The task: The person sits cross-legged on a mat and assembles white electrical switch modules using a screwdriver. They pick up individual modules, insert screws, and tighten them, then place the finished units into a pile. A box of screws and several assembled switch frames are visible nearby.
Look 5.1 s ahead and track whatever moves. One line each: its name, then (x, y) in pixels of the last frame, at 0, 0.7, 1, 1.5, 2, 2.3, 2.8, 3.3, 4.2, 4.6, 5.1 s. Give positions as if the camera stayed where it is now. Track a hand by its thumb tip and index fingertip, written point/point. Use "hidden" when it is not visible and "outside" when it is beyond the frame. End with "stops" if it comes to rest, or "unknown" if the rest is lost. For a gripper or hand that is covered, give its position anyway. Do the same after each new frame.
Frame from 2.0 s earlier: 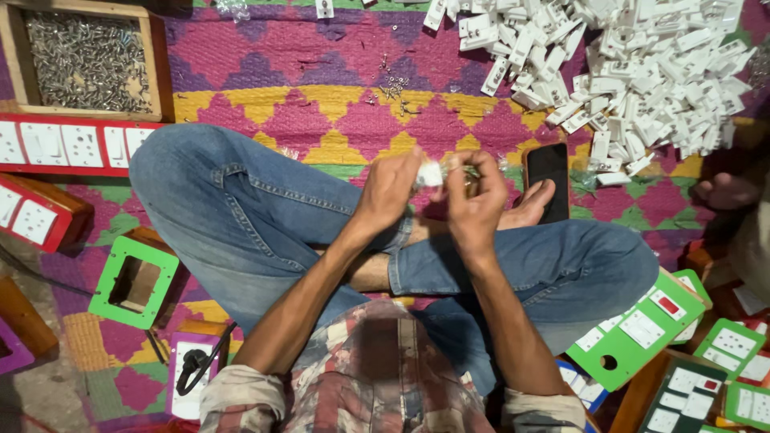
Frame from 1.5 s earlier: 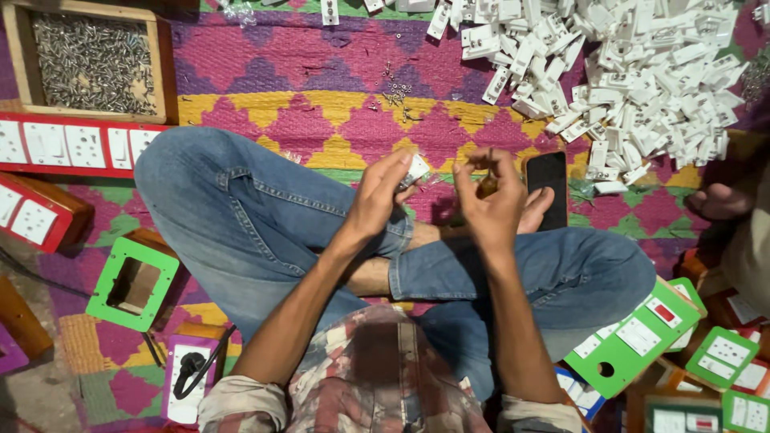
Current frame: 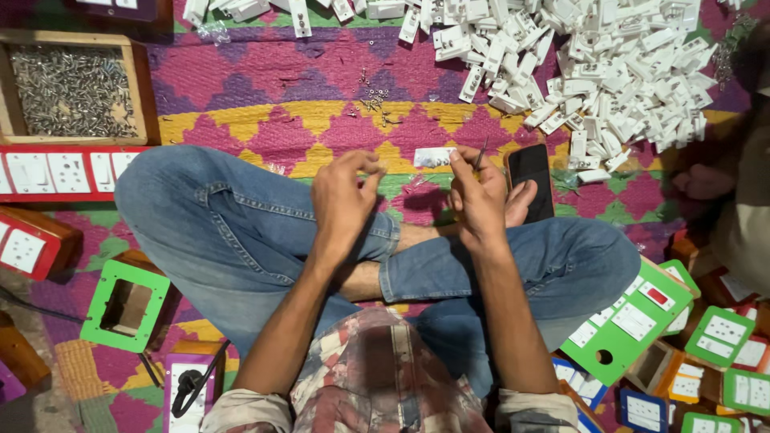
yellow-handled screwdriver: (478, 164) (431, 203) (434, 205) (436, 172) (399, 177) (397, 178) (395, 180) (395, 180) hidden hidden (418, 204)
white switch module: (434, 156) (407, 166) (373, 156) (381, 159) (380, 161) (381, 161) (378, 159) (379, 162) (389, 155) (383, 163) (376, 172)
left hand: (380, 171)/(375, 170) (411, 173)/(414, 143) (374, 150)/(390, 139) (382, 159)/(390, 151) (370, 150)/(384, 168) (371, 152)/(383, 167) (370, 152)/(378, 170) (368, 153)/(374, 171) (398, 150)/(386, 156) (449, 162)/(438, 161) (358, 163)/(367, 184)
right hand: (454, 156)/(453, 154) (426, 173)/(418, 167) (421, 174)/(408, 170) (427, 177)/(422, 156) (407, 190)/(403, 171) (405, 192)/(401, 174) (405, 193)/(401, 174) (401, 195)/(399, 176) (404, 187)/(405, 180) (373, 184)/(374, 177) (391, 189)/(397, 195)

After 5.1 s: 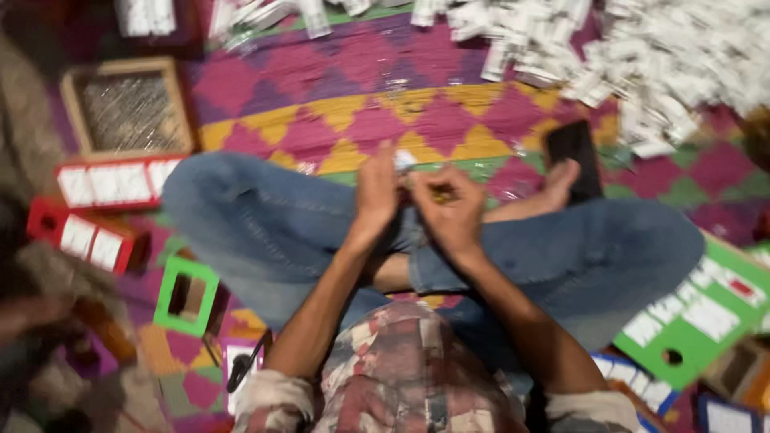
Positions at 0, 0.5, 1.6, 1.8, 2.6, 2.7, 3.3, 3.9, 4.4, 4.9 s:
yellow-handled screwdriver: (442, 192) hidden hidden hidden hidden hidden (464, 185) (504, 155) (480, 166) (451, 174)
white switch module: (403, 160) (405, 166) (411, 173) (414, 184) (416, 167) (417, 168) (410, 163) (409, 189) (404, 163) (404, 157)
left hand: (384, 151)/(395, 171) (387, 144)/(405, 167) (409, 146)/(421, 184) (414, 158)/(418, 188) (405, 148)/(407, 175) (408, 149)/(411, 173) (391, 146)/(401, 168) (402, 156)/(417, 195) (424, 164)/(407, 166) (405, 148)/(408, 148)
right hand: (414, 178)/(420, 184) (427, 181)/(439, 190) (424, 187)/(446, 191) (425, 198)/(448, 199) (462, 149)/(456, 165) (472, 142)/(467, 163) (417, 176)/(420, 149) (477, 128)/(474, 123) (452, 144)/(447, 142) (416, 176)/(422, 146)

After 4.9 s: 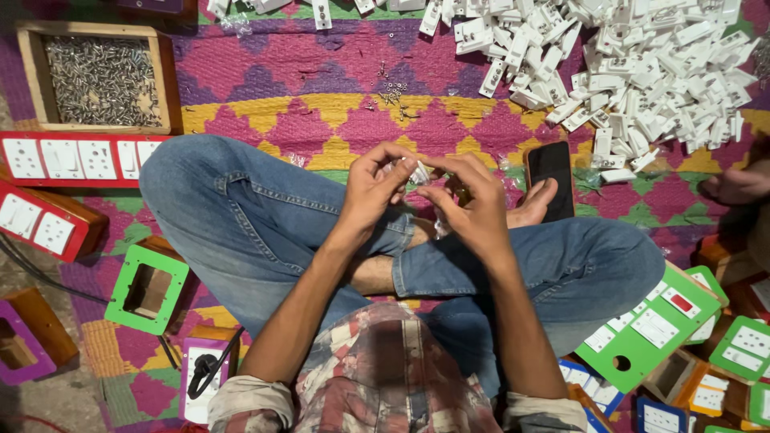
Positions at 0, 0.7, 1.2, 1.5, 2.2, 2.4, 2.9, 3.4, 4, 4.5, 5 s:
yellow-handled screwdriver: (458, 190) (476, 172) (450, 186) (459, 190) (471, 184) (481, 178) (481, 167) (447, 187) (439, 194) (449, 193) (467, 190)
white switch module: (411, 171) (455, 151) (417, 167) (407, 157) (388, 148) (378, 144) (380, 148) (399, 154) (412, 167) (417, 168) (393, 171)
left hand: (412, 162)/(414, 162) (410, 171)/(413, 124) (415, 155)/(437, 156) (398, 145)/(418, 145) (383, 139)/(395, 137) (364, 132)/(386, 129) (371, 131)/(392, 131) (391, 143)/(412, 139) (413, 153)/(423, 144) (418, 154)/(425, 152) (401, 155)/(395, 166)
right hand: (424, 190)/(432, 161) (451, 164)/(446, 156) (424, 191)/(417, 174) (420, 183)/(426, 167) (454, 165)/(462, 158) (462, 164)/(468, 162) (460, 150)/(463, 131) (419, 179)/(423, 151) (424, 182)/(429, 168) (426, 177)/(434, 171) (449, 172)/(457, 168)

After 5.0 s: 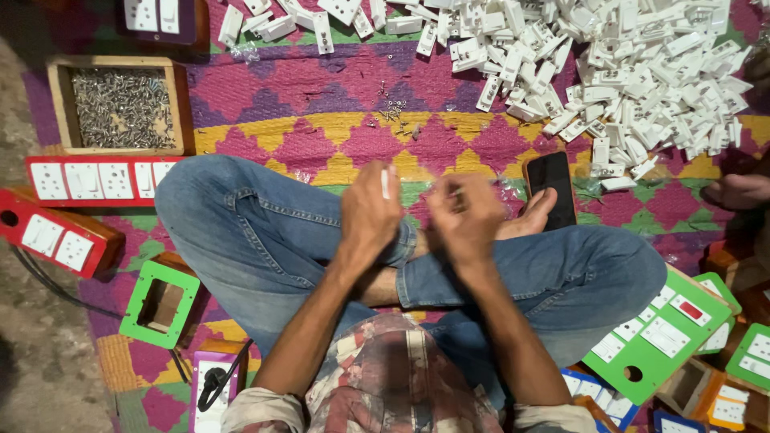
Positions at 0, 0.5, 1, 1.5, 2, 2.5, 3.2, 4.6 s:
yellow-handled screwdriver: (457, 198) (457, 187) (465, 200) (536, 194) (433, 178) (411, 201) (393, 191) (395, 197)
white switch module: (386, 183) (396, 176) (430, 182) (574, 89) hidden hidden hidden hidden
left hand: (393, 168)/(388, 179) (388, 162)/(412, 163) (427, 195)/(429, 154) (438, 189)/(419, 153) (437, 185)/(430, 161) (397, 155)/(419, 155) (379, 147)/(404, 153) (389, 148)/(408, 156)
right hand: (440, 182)/(446, 178) (446, 185)/(458, 183) (438, 187)/(440, 173) (559, 148)/(569, 123) (445, 174)/(444, 145) (422, 163)/(418, 141) outside outside

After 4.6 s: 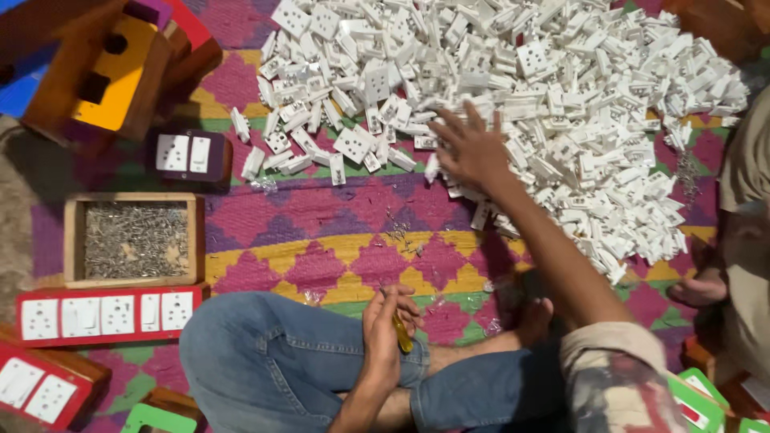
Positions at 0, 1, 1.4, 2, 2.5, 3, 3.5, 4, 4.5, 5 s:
yellow-handled screwdriver: (401, 330) (403, 322) (404, 305) (425, 344) (446, 325) (466, 306) (449, 306) (444, 308) (443, 313) (432, 308)
white switch module: hidden hidden (486, 158) (410, 304) (408, 305) (430, 305) (428, 298) (408, 284) (414, 291) (414, 292)
left hand: (392, 283)/(409, 288) (400, 281)/(413, 288) (429, 295)/(394, 264) (418, 293)/(429, 301) (394, 288)/(428, 293) (434, 311)/(422, 296) (428, 301)/(426, 284) (410, 288)/(408, 273) (419, 293)/(413, 277) (417, 295)/(413, 283)
right hand: (435, 148)/(430, 117) (482, 104)/(489, 77) (478, 165)/(488, 147) (444, 333)/(450, 321) (424, 320)/(441, 313) (451, 303)/(454, 289) (453, 295)/(438, 283) (442, 310)/(436, 294) (440, 311)/(437, 301) (433, 311)/(433, 303)

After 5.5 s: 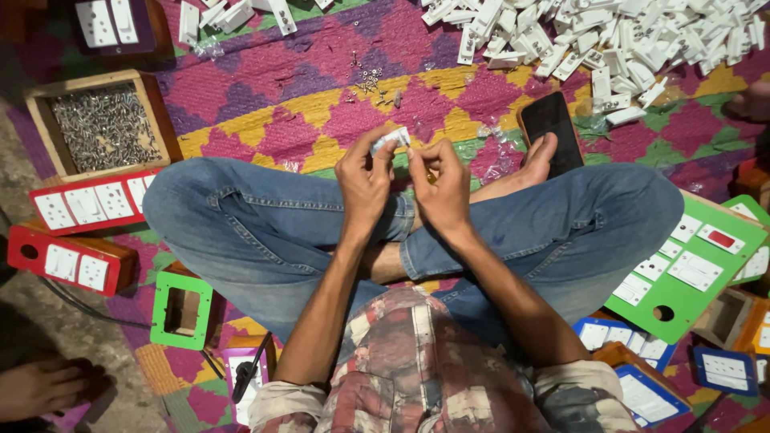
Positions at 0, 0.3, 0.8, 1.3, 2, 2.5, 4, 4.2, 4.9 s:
yellow-handled screwdriver: (428, 173) (425, 176) (420, 174) (444, 160) (441, 172) hidden (430, 162) (432, 158) (454, 142)
white switch module: (390, 142) (388, 143) (396, 146) (388, 138) (410, 150) (390, 141) (388, 147) (393, 147) (403, 143)
left hand: (390, 141)/(388, 128) (386, 143)/(384, 131) (383, 141)/(395, 147) (379, 138)/(387, 139) (398, 148)/(410, 143) (381, 136)/(390, 136) (396, 148)/(387, 132) (402, 151)/(392, 133) (400, 146)/(402, 133)
right hand: (411, 152)/(420, 158) (409, 156)/(420, 167) (405, 159)/(416, 165) (409, 154)/(426, 136) (414, 153)/(413, 150) (389, 176)/(388, 166) (414, 152)/(415, 136) (418, 151)/(422, 137) (431, 140)/(426, 142)

